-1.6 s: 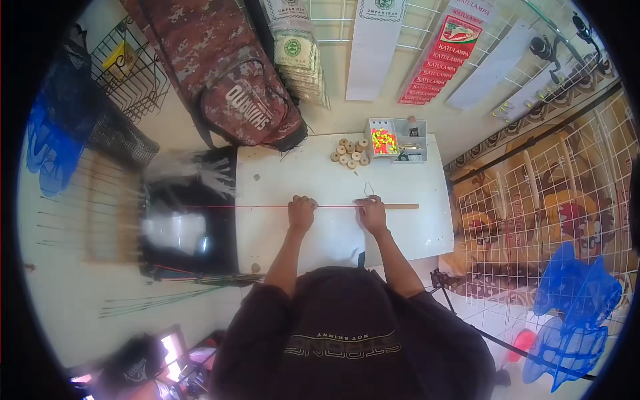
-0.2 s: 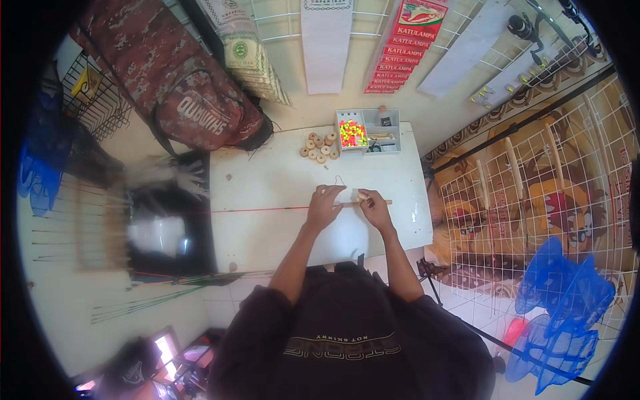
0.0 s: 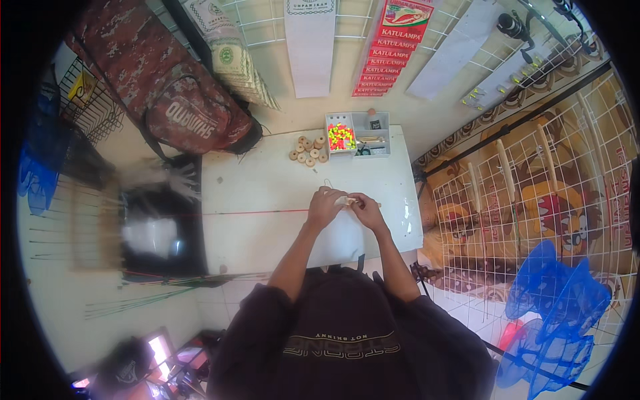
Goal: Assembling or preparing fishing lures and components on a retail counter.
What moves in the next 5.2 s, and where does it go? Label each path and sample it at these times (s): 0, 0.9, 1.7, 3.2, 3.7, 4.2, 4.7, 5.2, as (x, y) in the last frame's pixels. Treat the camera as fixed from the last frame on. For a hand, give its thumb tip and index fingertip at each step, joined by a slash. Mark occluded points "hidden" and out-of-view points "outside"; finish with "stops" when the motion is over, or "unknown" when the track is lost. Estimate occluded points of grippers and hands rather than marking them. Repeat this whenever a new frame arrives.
small wooden spool: (351, 201) (352, 194) (351, 192) (356, 183) stops
left hand: (342, 208)/(345, 194) (346, 201)/(346, 189) (347, 199)/(346, 188) (352, 191)/(351, 178) (348, 194)/(348, 182) stops
right hand: (352, 205)/(349, 196) (353, 202)/(352, 189) (353, 198)/(351, 187) (358, 190)/(357, 178) stops

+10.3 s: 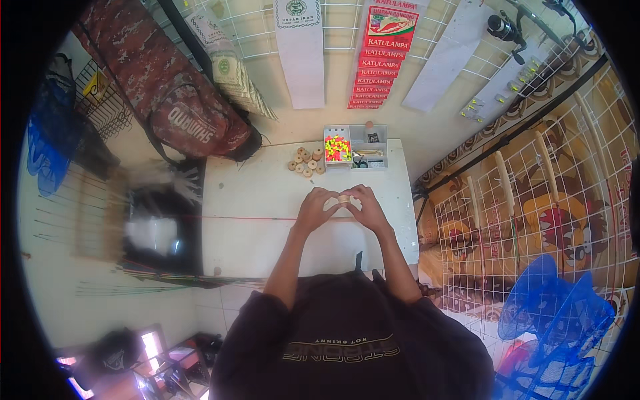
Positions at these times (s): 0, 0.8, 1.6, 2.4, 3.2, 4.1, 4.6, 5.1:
small wooden spool: (343, 199) (342, 201) (341, 201) (340, 204) (339, 208) (348, 212) stops
left hand: (340, 207)/(337, 197) (336, 210)/(335, 199) (336, 210)/(333, 201) (335, 213)/(336, 202) (334, 216)/(334, 205) (329, 225)/(330, 214) (322, 221)/(324, 211) (340, 228)/(343, 218)
right hand: (346, 205)/(343, 193) (345, 207)/(342, 196) (342, 208)/(341, 196) (345, 210)/(342, 200) (344, 214)/(340, 204) (355, 213)/(352, 206) stops

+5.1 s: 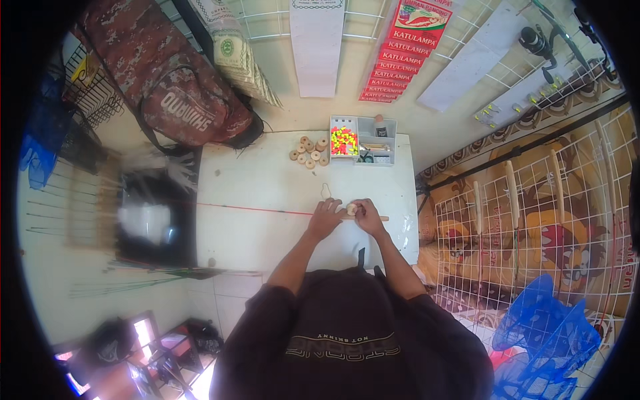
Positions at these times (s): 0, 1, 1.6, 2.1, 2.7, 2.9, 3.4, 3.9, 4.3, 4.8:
left hand: (340, 222)/(343, 212) (337, 218)/(338, 211) (336, 217)/(336, 210) (333, 212)/(333, 207) (335, 211)/(332, 208) (336, 210)/(334, 208) (339, 209)/(335, 207) (339, 207)/(336, 204) (338, 212)/(337, 204) (335, 211)/(334, 204)

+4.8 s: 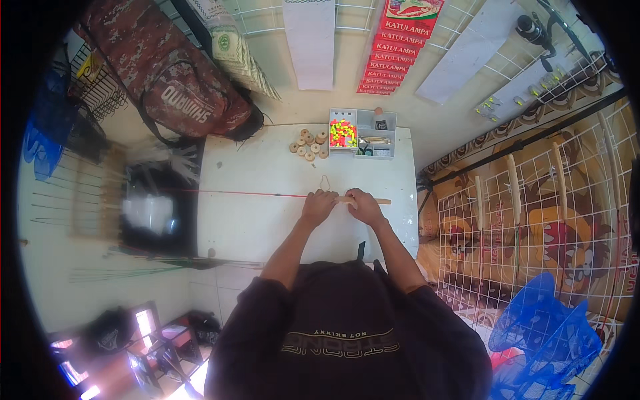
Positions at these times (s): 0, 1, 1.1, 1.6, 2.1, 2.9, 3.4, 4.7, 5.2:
left hand: (335, 204)/(335, 197) (333, 203)/(332, 197) (333, 203)/(332, 198) (335, 203)/(335, 197) (335, 202)/(335, 198) (329, 202)/(329, 195) (329, 205)/(329, 199) (320, 203)/(320, 200) (323, 206)/(324, 192)
right hand: (351, 205)/(347, 196) (351, 206)/(348, 196) (351, 206)/(347, 196) (350, 205)/(347, 198) (346, 204)/(345, 196) (340, 203)/(339, 195) (342, 205)/(341, 198) (340, 207)/(340, 198) (337, 207)/(338, 197)

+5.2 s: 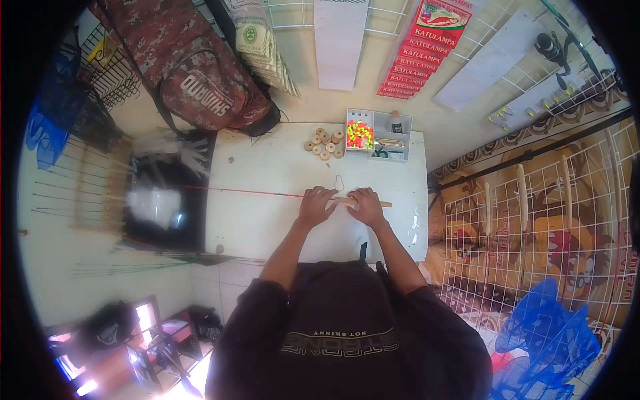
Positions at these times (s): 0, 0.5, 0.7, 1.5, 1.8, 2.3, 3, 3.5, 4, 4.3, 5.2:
thin rubber band: (339, 183) (339, 183) (339, 183) (339, 183) (338, 185) (345, 185) (349, 196) stops
left hand: (334, 206)/(335, 192) (329, 196)/(329, 190) (327, 192)/(327, 188) (333, 190)/(330, 185) (334, 190)/(332, 187) (339, 191)/(338, 186) (343, 202)/(343, 198) stops
right hand: (348, 208)/(349, 197) (348, 195)/(348, 188) (349, 188)/(347, 183) (343, 188)/(345, 185) (345, 185)/(346, 184) (356, 188)/(354, 185) (356, 197)/(353, 194) (356, 198)/(354, 195) (356, 200)/(353, 196) (354, 206)/(352, 199) (353, 204)/(348, 194)

